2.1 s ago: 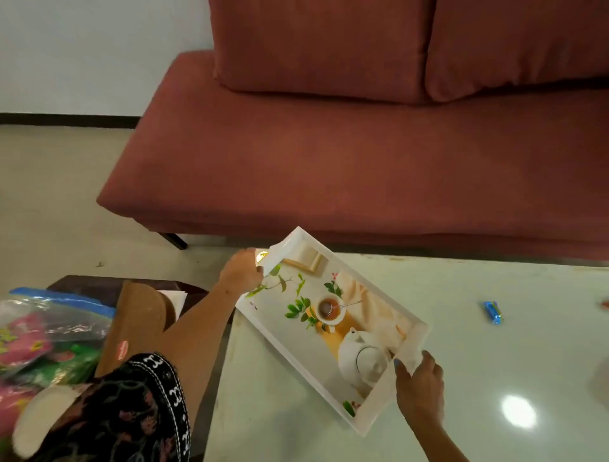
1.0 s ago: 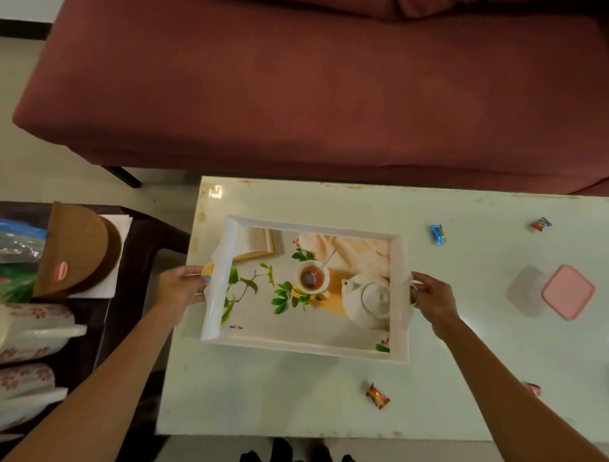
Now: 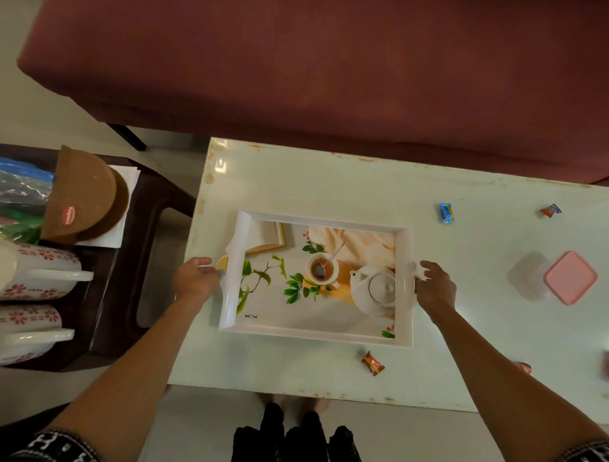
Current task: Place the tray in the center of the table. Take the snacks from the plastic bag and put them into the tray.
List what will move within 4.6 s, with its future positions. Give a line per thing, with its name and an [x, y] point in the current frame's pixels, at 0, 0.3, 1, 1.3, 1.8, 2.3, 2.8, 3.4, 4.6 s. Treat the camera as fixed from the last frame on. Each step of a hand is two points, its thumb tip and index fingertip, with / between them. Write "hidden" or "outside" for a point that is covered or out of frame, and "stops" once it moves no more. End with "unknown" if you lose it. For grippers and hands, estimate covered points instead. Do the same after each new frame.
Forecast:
clear zip bag with blue seal: [23, 198] [23, 198] [23, 198] outside outside outside [353, 186] [358, 261] [353, 263]
pink snack packet: outside outside outside outside outside outside [333, 207] hidden [323, 253]
green snack packet: [19, 229] [19, 229] [19, 229] [23, 237] outside [36, 65] [377, 233] [362, 305] [342, 298]
black and orange snack packet: hidden outside outside outside outside hidden hidden hidden [375, 265]
left hand: [222, 268]/[209, 261] [162, 274]/[159, 270] outside outside outside outside [345, 96]/[337, 110] [409, 245]/[391, 257] [300, 281]/[297, 246]
right hand: [420, 281]/[423, 263] [379, 242]/[389, 227] outside outside outside unknown

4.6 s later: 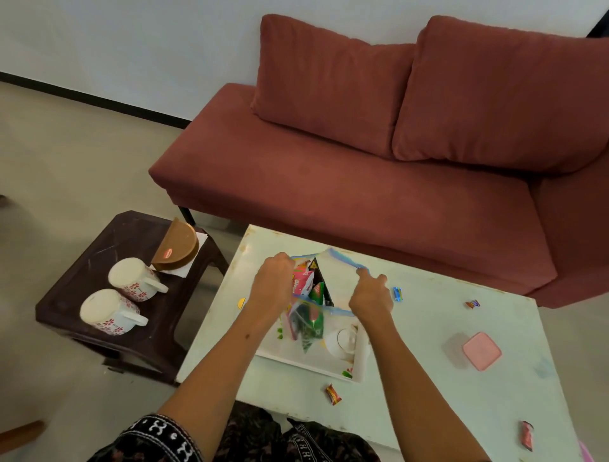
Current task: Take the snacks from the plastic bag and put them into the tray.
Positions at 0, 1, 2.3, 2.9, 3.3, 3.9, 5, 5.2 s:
clear zip bag with blue seal: [319, 295] [320, 301] [320, 317] [323, 322] [320, 305] [315, 313] [324, 308] [327, 311]
pink snack packet: [302, 280] [299, 298] [363, 353] [366, 345] stops
green snack packet: [310, 314] hidden [302, 331] [307, 329] [309, 321] [408, 267] [366, 310] [365, 309]
black and orange snack packet: [319, 278] [293, 272] [304, 294] [303, 299] [298, 285] [301, 302] [309, 293] [312, 295]
left hand: [289, 283]/[290, 270] [292, 300]/[288, 276] [280, 307]/[289, 285] [289, 308]/[297, 283] [286, 305]/[291, 283] [287, 300]/[286, 287] [291, 292]/[293, 277] [295, 294]/[297, 277]
right hand: [360, 297]/[361, 276] [296, 292]/[305, 294] [380, 362]/[373, 359] [298, 334]/[319, 334] [317, 317]/[321, 314] [431, 268]/[426, 255] [384, 309]/[383, 311] [388, 306]/[387, 309]

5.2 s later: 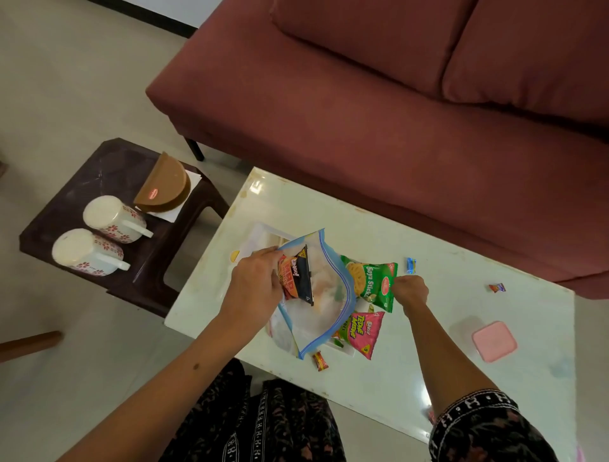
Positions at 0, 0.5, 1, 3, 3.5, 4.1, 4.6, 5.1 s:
clear zip bag with blue seal: [314, 295] [318, 306] [324, 311] [291, 282] [304, 332] [290, 318] [255, 275] [273, 291]
black and orange snack packet: [296, 276] [303, 280] [305, 279] [347, 278] stops
pink snack packet: hidden hidden hidden [303, 289] [292, 292] [280, 294] [370, 288] [328, 316]
left hand: [278, 270]/[284, 248] [295, 274]/[296, 250] [290, 280]/[296, 253] [253, 266]/[260, 243] [268, 294]/[284, 274] [255, 295]/[269, 270] [213, 265]/[218, 240] [228, 277]/[234, 253]
right hand: [396, 284]/[394, 286] [318, 272]/[322, 284] [315, 280]/[322, 279] [344, 243]/[341, 240] unknown

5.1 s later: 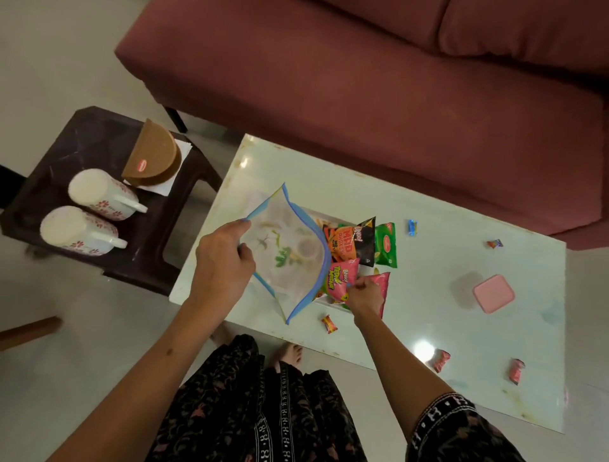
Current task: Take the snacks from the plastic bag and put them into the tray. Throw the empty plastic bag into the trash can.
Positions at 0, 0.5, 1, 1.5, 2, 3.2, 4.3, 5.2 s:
clear zip bag with blue seal: [288, 255] [294, 258] [300, 265] [332, 284] [309, 305] outside outside [572, 400]
left hand: [241, 243]/[245, 219] [252, 245]/[257, 220] [259, 252]/[265, 228] [272, 260]/[292, 255] [320, 318]/[290, 329] outside outside outside
right hand: [351, 287]/[351, 286] [364, 296]/[361, 297] [358, 300]/[362, 297] [351, 294]/[345, 293] [325, 289]/[314, 285] outside outside [597, 410]/[591, 403]

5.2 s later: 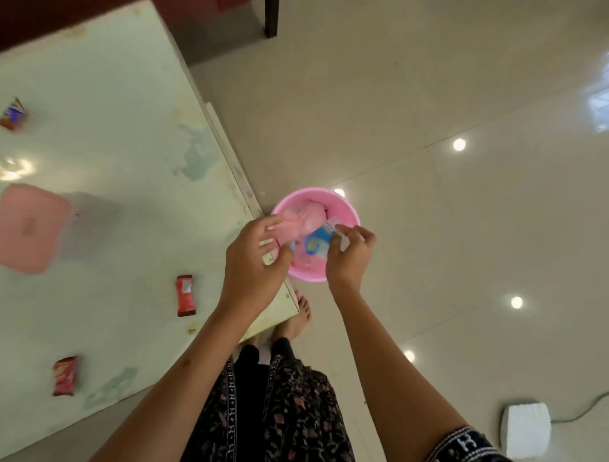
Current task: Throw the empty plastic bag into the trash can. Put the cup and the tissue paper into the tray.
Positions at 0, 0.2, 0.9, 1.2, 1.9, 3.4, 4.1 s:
clear zip bag with blue seal: [322, 240] [314, 229] [308, 233] [308, 233] [308, 233] hidden hidden
left hand: [290, 245]/[288, 219] [290, 227]/[290, 204] [245, 235]/[241, 211] [139, 264]/[149, 235] unknown
right hand: [341, 236]/[338, 228] [329, 224]/[332, 215] [318, 218]/[309, 215] [285, 233]/[270, 219] unknown

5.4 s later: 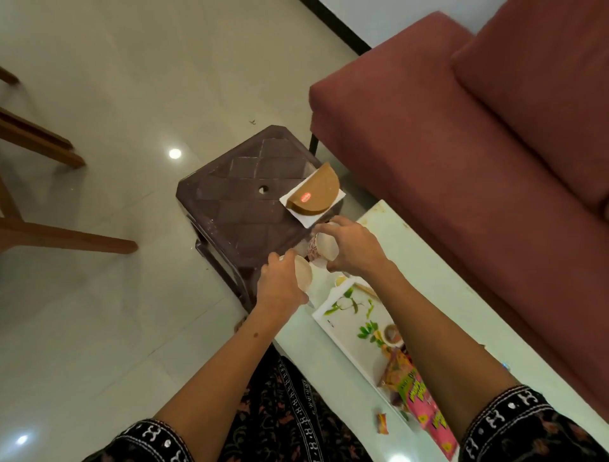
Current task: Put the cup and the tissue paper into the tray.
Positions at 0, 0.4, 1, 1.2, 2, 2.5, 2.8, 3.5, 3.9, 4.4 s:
white floral mug: [325, 246] [390, 301] [394, 317] [394, 318] [407, 318] stops
white floral mug: [298, 273] [369, 322] [384, 345] stops
brown semicircular tissue holder: [315, 191] [315, 191] [315, 191] [315, 191] [315, 191] [315, 191] [315, 191] [315, 187] [318, 177] [356, 250]
left hand: [308, 299]/[295, 254] [383, 351]/[363, 302] [392, 364]/[382, 324] [391, 365]/[382, 325] [383, 354]/[367, 312] [342, 279]/[325, 255] [298, 221]/[296, 209] [291, 197]/[295, 183] [302, 192]/[303, 168] [344, 255]/[347, 247]
right hand: [326, 271]/[315, 230] [394, 326]/[379, 285] [397, 339]/[387, 305] [396, 337]/[387, 304] [419, 328]/[419, 299] [391, 277]/[397, 255] [338, 226]/[346, 214] [313, 196]/[317, 199] [314, 176]/[312, 176] [364, 250]/[366, 251]

